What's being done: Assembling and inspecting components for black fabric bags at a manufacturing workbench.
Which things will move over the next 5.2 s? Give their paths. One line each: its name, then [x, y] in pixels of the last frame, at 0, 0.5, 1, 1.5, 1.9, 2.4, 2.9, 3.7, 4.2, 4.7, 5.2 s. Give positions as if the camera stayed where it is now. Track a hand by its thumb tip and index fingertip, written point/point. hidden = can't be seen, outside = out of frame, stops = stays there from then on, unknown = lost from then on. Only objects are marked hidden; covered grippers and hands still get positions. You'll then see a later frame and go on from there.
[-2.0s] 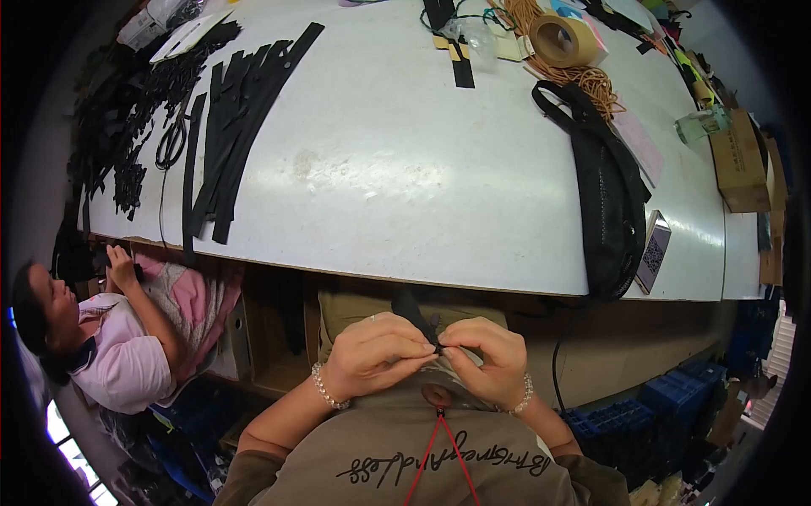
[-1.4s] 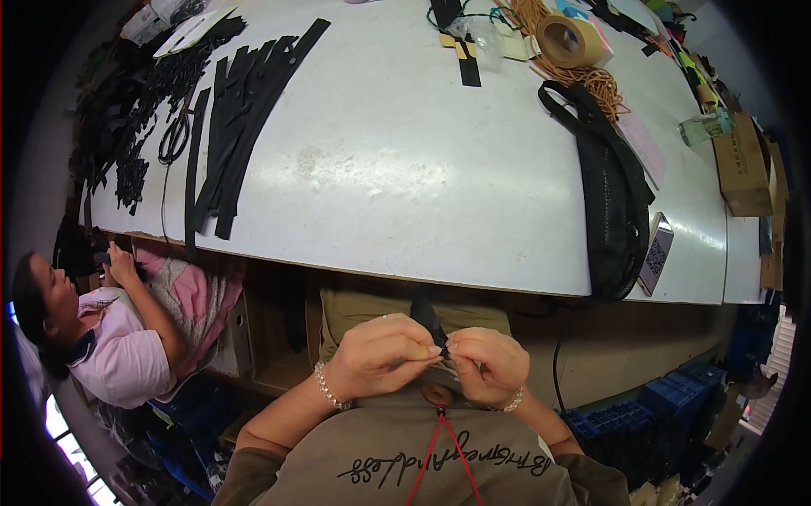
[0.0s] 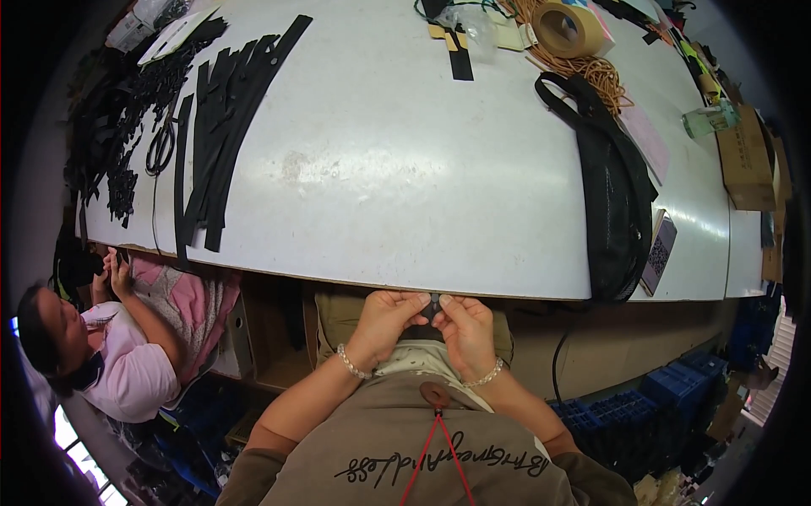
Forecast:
left hand: [424, 297]/[429, 297] [422, 294]/[428, 294] [423, 295]/[429, 296] [419, 323]/[421, 318] [424, 329]/[426, 322] [426, 331]/[426, 322] [433, 340]/[433, 331] [426, 336]/[421, 334] [423, 344]/[425, 338] [425, 344]/[424, 334] [425, 350]/[431, 342]
right hand: [446, 298]/[444, 298] [447, 295]/[445, 296] [444, 295]/[442, 298] [444, 325]/[444, 316] [451, 328]/[452, 320] [450, 332]/[451, 326] [453, 325]/[453, 322] [444, 336]/[445, 327] [445, 345]/[448, 341] [447, 344]/[450, 338] [448, 352]/[448, 350]

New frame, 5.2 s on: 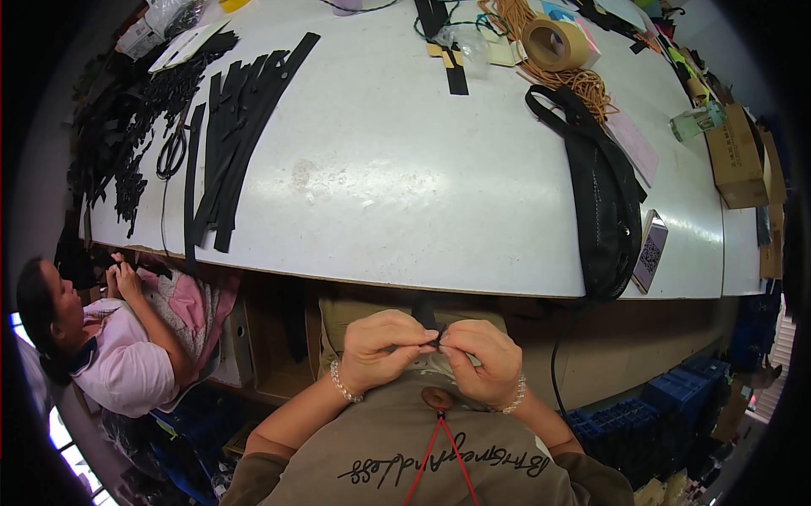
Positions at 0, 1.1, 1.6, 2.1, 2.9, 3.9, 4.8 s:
left hand: [426, 345]/[432, 336] [429, 334]/[425, 327] [429, 332]/[423, 325] [430, 330]/[423, 325] [426, 304]/[426, 304] [424, 302]/[422, 304] [429, 338]/[429, 329]
right hand: [449, 345]/[449, 341] [452, 336]/[453, 330] [452, 330]/[455, 323] [446, 323]/[446, 320] [441, 300]/[439, 301] [440, 297]/[437, 300] [452, 332]/[453, 325]

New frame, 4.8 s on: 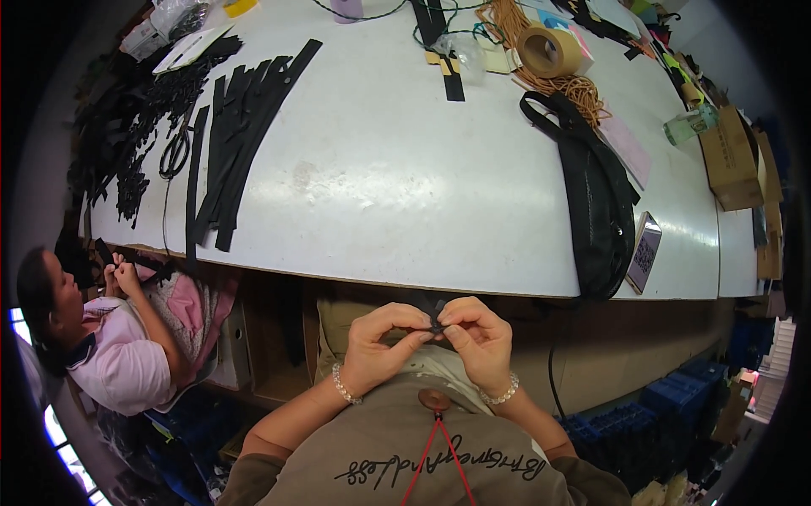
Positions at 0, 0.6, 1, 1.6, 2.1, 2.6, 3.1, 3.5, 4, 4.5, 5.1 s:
black zipper with slider: [433, 321] [429, 323] [431, 326] [432, 322] [429, 323] [426, 323] [425, 321] [426, 319] [436, 306] [435, 270] [424, 266]
left hand: [425, 336]/[426, 327] [425, 332]/[421, 326] [423, 338]/[418, 331] [423, 332]/[421, 327] [426, 322]/[421, 318] [422, 306]/[422, 308] [421, 307]/[422, 308] [421, 314]/[421, 310] [425, 311]/[423, 305] [435, 272]/[434, 255] [426, 264]/[422, 246]
right hand: [449, 330]/[449, 323] [443, 328]/[441, 322] [443, 339]/[442, 333] [447, 336]/[447, 327] [440, 320]/[440, 317] [439, 305]/[436, 304] [438, 303]/[438, 305] [440, 309]/[439, 307] [450, 314]/[452, 306] [452, 266]/[453, 263] [448, 253]/[450, 248]

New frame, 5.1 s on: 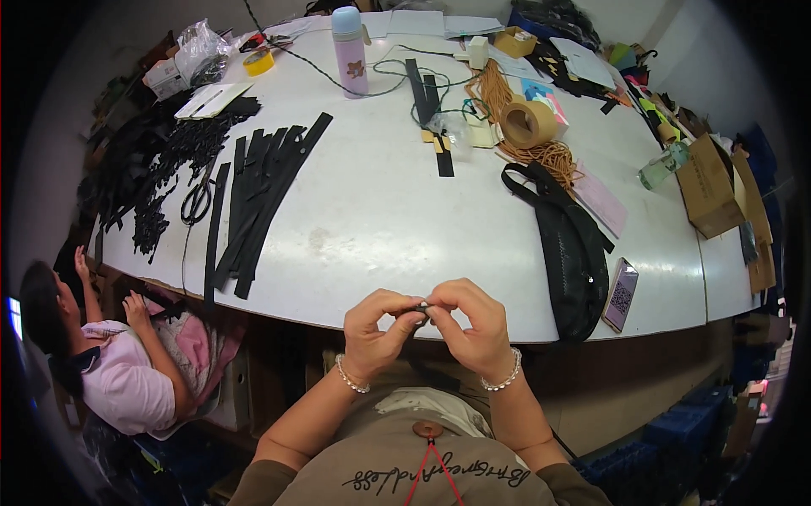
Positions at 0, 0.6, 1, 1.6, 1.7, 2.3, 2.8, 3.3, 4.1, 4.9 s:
black zipper with slider: [421, 318] [417, 321] [419, 325] [419, 326] [415, 326] [424, 308] [420, 308] [411, 311] [414, 323] [420, 349]
left hand: [422, 316]/[419, 301] [424, 302]/[425, 288] [423, 308]/[426, 296] [423, 293]/[426, 278] [420, 290]/[422, 274] [424, 261]/[426, 251] [422, 257]/[422, 249] [419, 273]/[415, 265] [427, 291]/[417, 271] [424, 320]/[419, 309]
right hand: [439, 307]/[441, 303] [439, 302]/[440, 297] [439, 303]/[443, 298] [442, 287]/[443, 282] [438, 287]/[438, 280] [443, 257]/[444, 253] [442, 254]/[442, 249] [439, 274]/[438, 266] [436, 285]/[437, 280] [441, 315]/[439, 311]

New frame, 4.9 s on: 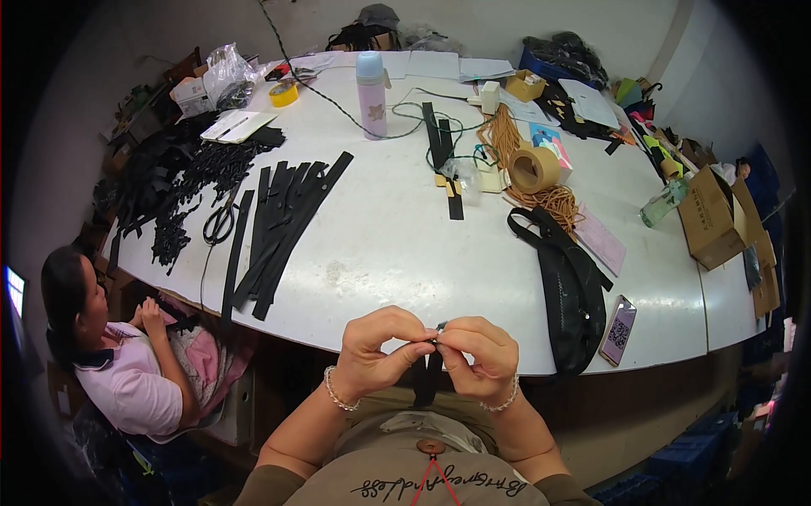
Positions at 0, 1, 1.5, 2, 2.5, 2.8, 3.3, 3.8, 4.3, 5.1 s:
right hand: [447, 343]/[446, 339] [439, 342]/[434, 339] [443, 348]/[440, 341] [440, 355]/[440, 349] [440, 344]/[440, 340] [442, 348]/[443, 341] [439, 348]/[441, 341] [441, 345]/[439, 340] [434, 346]/[433, 343] [434, 354]/[436, 355]

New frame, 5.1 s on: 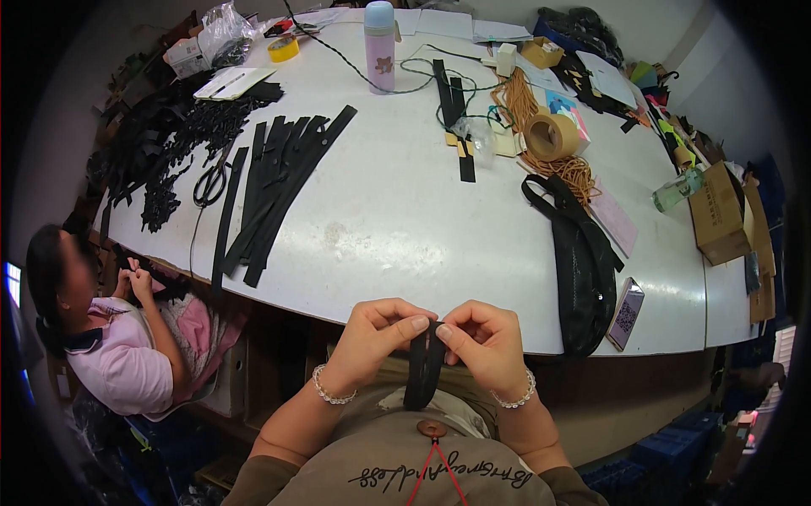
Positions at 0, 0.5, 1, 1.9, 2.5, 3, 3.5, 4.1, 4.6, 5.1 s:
black zipper with slider: [424, 364] [423, 366] [420, 375] [413, 370] [414, 369] [414, 370] [413, 373] [409, 359] [411, 366] [423, 378]
left hand: [423, 320]/[432, 319] [430, 328]/[434, 322] [433, 356]/[437, 335] [424, 346]/[426, 330] [428, 351]/[429, 340] [429, 340]/[432, 329] [428, 340]/[431, 328] [422, 330]/[424, 322] [411, 347]/[414, 344] [409, 356]/[410, 352]
right hand: [442, 332]/[444, 332] [445, 337]/[444, 341] [451, 352]/[450, 348] [445, 339]/[441, 331] [439, 348]/[440, 343] [448, 332]/[448, 327] [445, 333]/[445, 329] [434, 325]/[434, 323] [426, 339]/[432, 329] [419, 366]/[410, 365]

